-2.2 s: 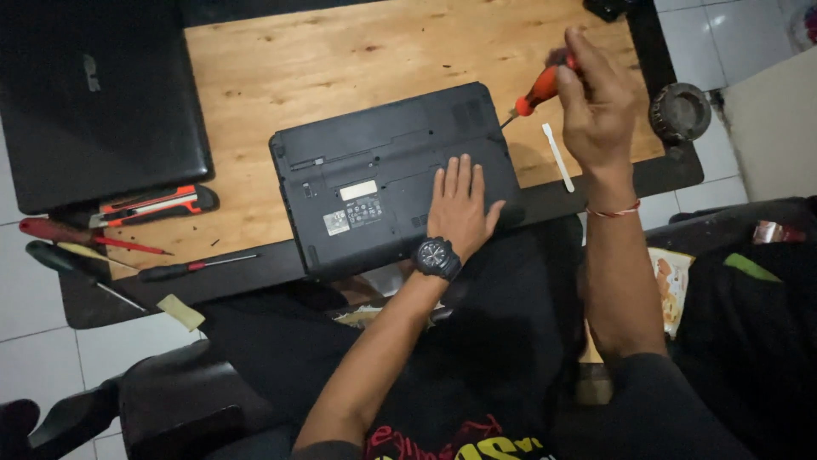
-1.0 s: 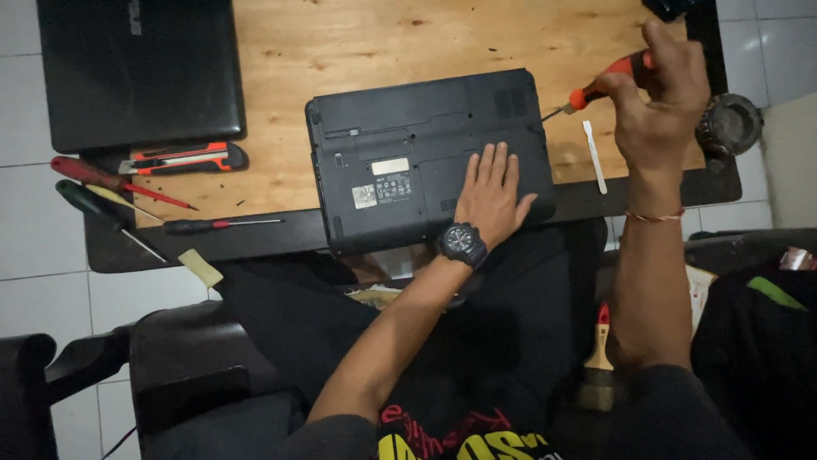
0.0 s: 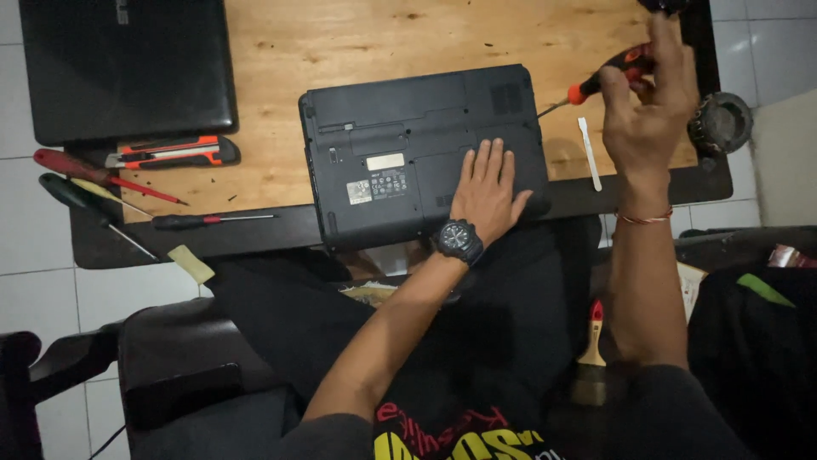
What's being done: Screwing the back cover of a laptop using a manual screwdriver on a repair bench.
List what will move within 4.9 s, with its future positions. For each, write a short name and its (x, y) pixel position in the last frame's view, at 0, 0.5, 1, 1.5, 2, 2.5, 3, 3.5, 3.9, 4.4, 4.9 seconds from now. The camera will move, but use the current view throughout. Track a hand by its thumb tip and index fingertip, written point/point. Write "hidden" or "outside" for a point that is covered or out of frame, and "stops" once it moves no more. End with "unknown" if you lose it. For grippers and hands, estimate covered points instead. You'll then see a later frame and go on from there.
orange and black screwdriver: (588, 87) (561, 105) (561, 106) (558, 104) (561, 103) (555, 105) (527, 83) (538, 89) (534, 84) (525, 87) (520, 83)
left hand: (531, 191)/(510, 150) (529, 189)/(502, 147) (528, 189)/(502, 149) (526, 191)/(502, 150) (528, 192)/(502, 153) (528, 192)/(502, 153) (527, 189)/(502, 154) (527, 190)/(502, 154) (504, 218)/(490, 173) (481, 226)/(470, 189) (477, 227)/(457, 178)
right hand: (609, 61)/(649, 23) (573, 98)/(642, 56) (569, 100)/(630, 61) (567, 102)/(625, 59) (572, 101)/(632, 57) (555, 104)/(612, 61) (540, 72)/(559, 22) (558, 61)/(579, 17) (580, 44)/(577, 13) (549, 45)/(550, 65) (541, 44)/(530, 36)

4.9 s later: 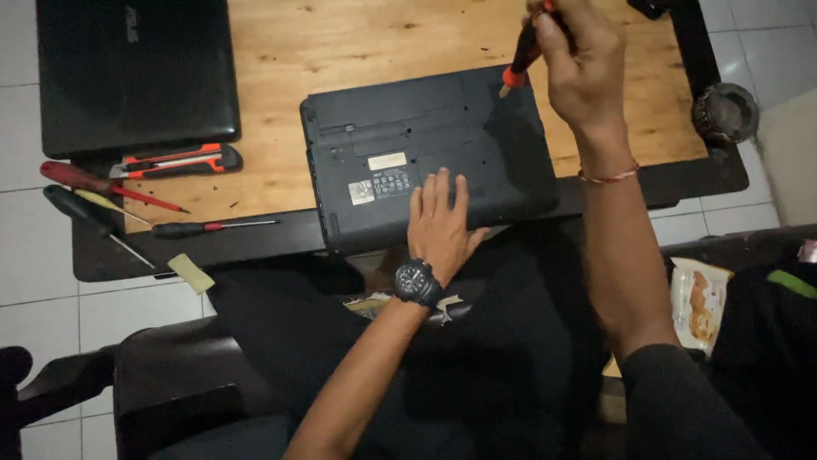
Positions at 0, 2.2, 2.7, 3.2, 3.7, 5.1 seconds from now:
orange and black screwdriver: (521, 63) hidden hidden (523, 72) (525, 73) (478, 122)
left hand: (485, 229)/(461, 178) (473, 237)/(466, 179) (473, 238)/(467, 179) (472, 235)/(466, 178) (470, 235)/(464, 178) (470, 235)/(430, 172)

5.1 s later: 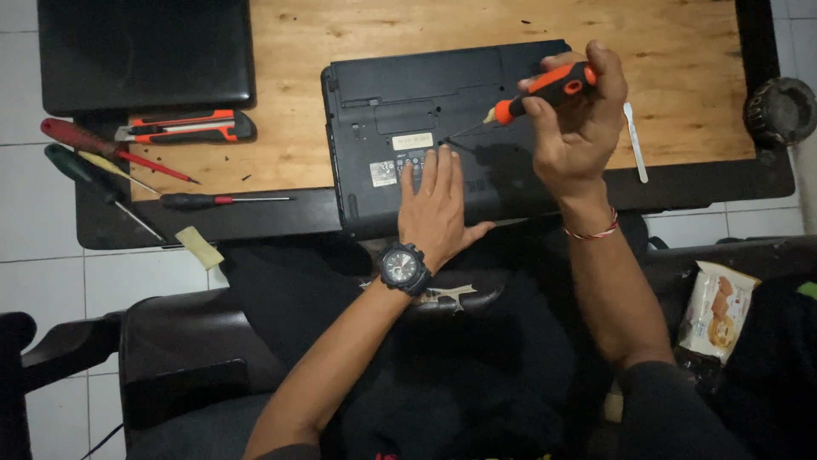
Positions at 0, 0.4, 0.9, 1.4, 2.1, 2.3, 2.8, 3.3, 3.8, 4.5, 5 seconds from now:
orange and black screwdriver: (522, 103) (522, 105) (518, 106) (514, 108) (488, 94) (484, 96) (484, 90) (482, 82) (483, 80) (483, 86) (482, 89)
right hand: (533, 97)/(593, 49) (534, 102)/(593, 55) (533, 103)/(589, 57) (522, 105)/(580, 57) (488, 70)/(506, 28) (499, 67)/(506, 31) (480, 72)/(504, 15) (513, 49)/outside (518, 43)/outside (520, 53)/(510, 1) (513, 65)/(509, 11)

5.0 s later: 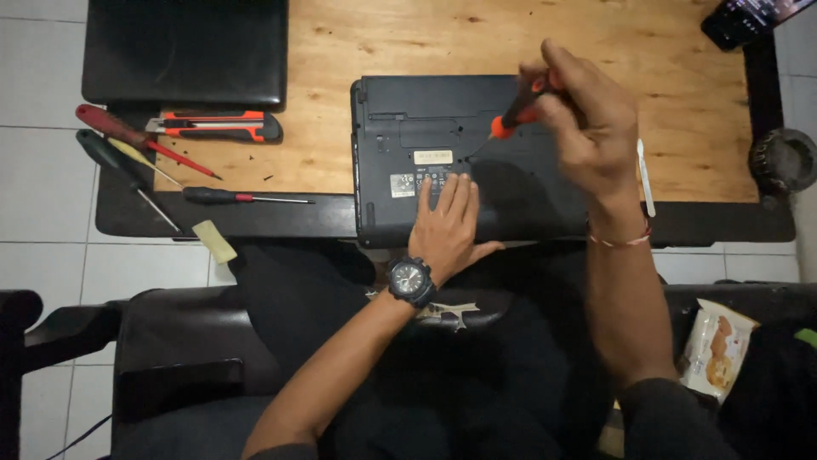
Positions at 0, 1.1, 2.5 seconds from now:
right hand: (544, 96)/(548, 47) (542, 82)/(548, 33) (522, 83)/(529, 43)

